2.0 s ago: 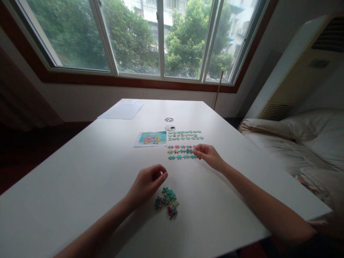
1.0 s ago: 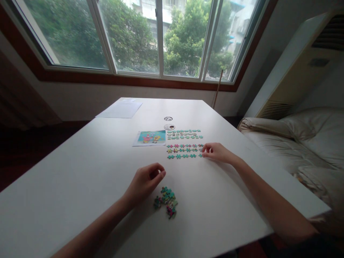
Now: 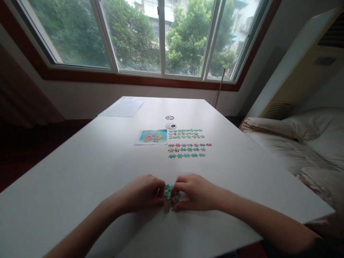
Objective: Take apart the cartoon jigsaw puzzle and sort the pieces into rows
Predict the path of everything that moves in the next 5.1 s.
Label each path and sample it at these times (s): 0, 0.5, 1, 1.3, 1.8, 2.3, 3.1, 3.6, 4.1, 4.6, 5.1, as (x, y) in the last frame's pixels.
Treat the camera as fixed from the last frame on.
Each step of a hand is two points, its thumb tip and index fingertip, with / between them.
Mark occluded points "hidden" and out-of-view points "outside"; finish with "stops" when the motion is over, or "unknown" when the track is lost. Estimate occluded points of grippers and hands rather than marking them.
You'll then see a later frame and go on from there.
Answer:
pink and blue puzzle piece: (174, 201) (176, 190) (176, 176) (175, 175) (190, 149) (190, 149) (216, 146) stops
green patterned edge puzzle piece: hidden hidden hidden hidden hidden hidden hidden hidden (178, 190) (179, 190) (177, 181)
left hand: (162, 201)/(158, 201) (171, 190)/(169, 194) (175, 181)/(173, 187) (174, 177)/(171, 183) (167, 174)/(167, 176) (164, 175)/(165, 176) (164, 174)/(165, 176) (164, 174)/(165, 176) (164, 176)/(166, 177) (167, 184)/(173, 186) (173, 182)/(172, 187)
right hand: (176, 212)/(173, 196) (180, 192)/(179, 188) (178, 177)/(181, 176) (177, 177)/(180, 177) (192, 151)/(195, 154) (193, 151)/(195, 154) (218, 146)/(219, 148) (217, 144)/(218, 145) (183, 197)/(179, 186) (183, 193)/(181, 188) (180, 180)/(180, 179)

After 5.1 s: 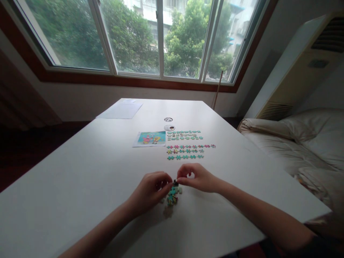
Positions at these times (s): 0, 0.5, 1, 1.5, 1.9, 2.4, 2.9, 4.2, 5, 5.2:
green patterned edge puzzle piece: (176, 183) (175, 174) (187, 153) (197, 137) (199, 134) (196, 134) hidden (198, 135) stops
green edge puzzle piece: hidden hidden hidden hidden hidden hidden hidden (175, 180) (187, 153) (189, 153)
left hand: (172, 183)/(171, 189) (170, 178)/(169, 182) (165, 175)/(164, 179) (164, 174)/(163, 178) (164, 173)/(163, 177) (163, 173)/(162, 177) (162, 172)/(162, 176) (173, 181)/(173, 185) (170, 179)/(170, 182) (170, 178)/(169, 183)
right hand: (178, 181)/(179, 181) (180, 173)/(181, 175) (191, 154)/(193, 157) (200, 138)/(200, 139) (202, 135)/(202, 136) (195, 134)/(196, 133) (191, 139)/(191, 139) (177, 186)/(177, 177) (191, 158)/(191, 161) (193, 156)/(193, 160)

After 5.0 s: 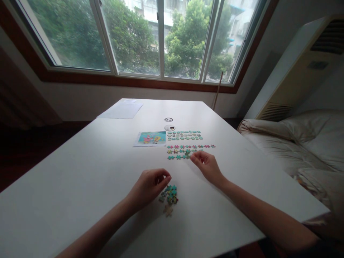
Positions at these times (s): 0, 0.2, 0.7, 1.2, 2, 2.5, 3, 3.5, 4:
green edge puzzle piece: (188, 153) (189, 152) (203, 134) stops
tan-backed multicolored puzzle piece: (168, 211) (168, 211) hidden hidden (170, 206) (171, 204) (173, 186) (175, 178) (177, 170)
left hand: (171, 178)/(170, 181) (170, 177)/(169, 182) (166, 216)/(164, 205) (164, 215)/(166, 209) (166, 209)/(169, 209) (168, 203)/(170, 205) (172, 185)/(171, 188) (172, 180)/(171, 184) (170, 174)/(169, 178)
right hand: (191, 158)/(191, 160) (192, 156)/(193, 159) (205, 135)/(206, 137) (206, 135)/(206, 134) (189, 150)/(187, 150) (178, 186)/(175, 185) (175, 183)/(174, 187) (177, 175)/(180, 178) (182, 168)/(183, 172)

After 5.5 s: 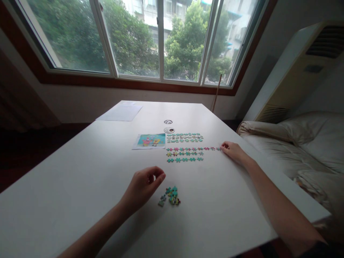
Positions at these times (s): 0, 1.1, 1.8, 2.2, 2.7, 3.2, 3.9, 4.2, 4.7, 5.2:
teal puzzle piece: hidden (172, 189) (175, 189) (175, 180) (187, 156) (197, 154) (210, 157) stops
green puzzle piece: hidden hidden hidden hidden hidden (169, 192) (169, 192) (169, 192) (168, 191) (165, 185)
left hand: (164, 175)/(163, 179) (164, 189)/(168, 189) (171, 189)/(170, 194) (170, 181)/(169, 186) (161, 182)/(163, 184) (163, 182)/(164, 185) (162, 182)/(164, 185) (163, 183)/(164, 186) (163, 189)/(169, 191) (163, 186)/(165, 184)
right hand: (221, 148)/(221, 148) (180, 193)/(171, 186) (180, 189)/(178, 187) (181, 179)/(181, 181) (192, 158)/(194, 162) (202, 155)/(203, 157) (213, 156)/(215, 158) (211, 159)/(209, 158) (206, 158)/(205, 158) (187, 186)/(184, 186)

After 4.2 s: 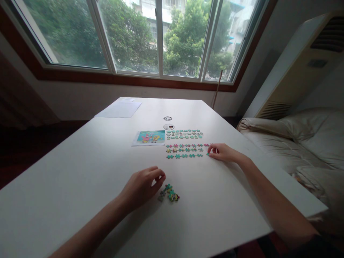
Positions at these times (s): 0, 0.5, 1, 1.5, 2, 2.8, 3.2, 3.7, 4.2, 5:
green puzzle piece: (168, 188) (167, 186) (165, 181) (173, 176) (181, 162) (208, 144) (207, 149) stops
yellow and dark puzzle piece: (176, 197) (176, 197) (176, 197) (176, 197) (176, 197) (176, 197) (176, 197) (176, 181) (176, 180) (193, 146)
left hand: (162, 178)/(163, 181) (162, 184)/(168, 186) (162, 182)/(165, 179) (171, 177)/(169, 178) (169, 178)/(170, 176) (169, 198)/(174, 195) (169, 197)/(173, 198) (173, 184)/(171, 186) (173, 182)/(170, 185) (165, 181)/(166, 184)
right hand: (211, 155)/(209, 154) (206, 154)/(204, 154) (186, 181)/(183, 182) (178, 179)/(179, 179) (186, 163)/(186, 165) (211, 144)/(211, 147) (211, 148)/(212, 150) (193, 159)/(192, 160) (180, 180)/(181, 180) (197, 147)/(198, 150)

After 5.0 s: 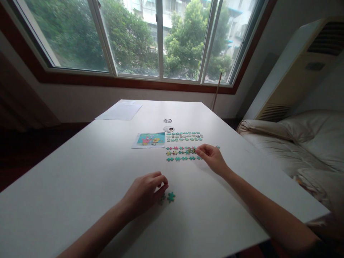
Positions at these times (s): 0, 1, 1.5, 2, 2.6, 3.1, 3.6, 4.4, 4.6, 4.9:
yellow and dark puzzle piece: (193, 150) (210, 150) (214, 152) stops
teal puzzle piece: (171, 197) (171, 197) (173, 199) (176, 194) (175, 192) (178, 185) (201, 149) (216, 157) stops
grayish puzzle piece: (161, 201) (161, 201) (161, 201) (161, 201) (161, 201) (161, 201) (161, 201) (162, 191) stops
left hand: (164, 185)/(165, 188) (167, 195)/(171, 194) (168, 198)/(171, 197) (171, 193)/(173, 194) (170, 190)/(173, 191) (168, 186)/(171, 187) (161, 189)/(162, 193) (163, 192)/(167, 194) (162, 196)/(164, 192) (162, 192)/(162, 195)
right hand: (197, 150)/(197, 154) (209, 151)/(210, 153) (183, 186)/(183, 185) (179, 192)/(177, 192) (179, 190)/(179, 190) (186, 184)/(185, 184) (205, 150)/(205, 152) (219, 159)/(222, 162) (219, 158)/(221, 161) (215, 155)/(217, 157)

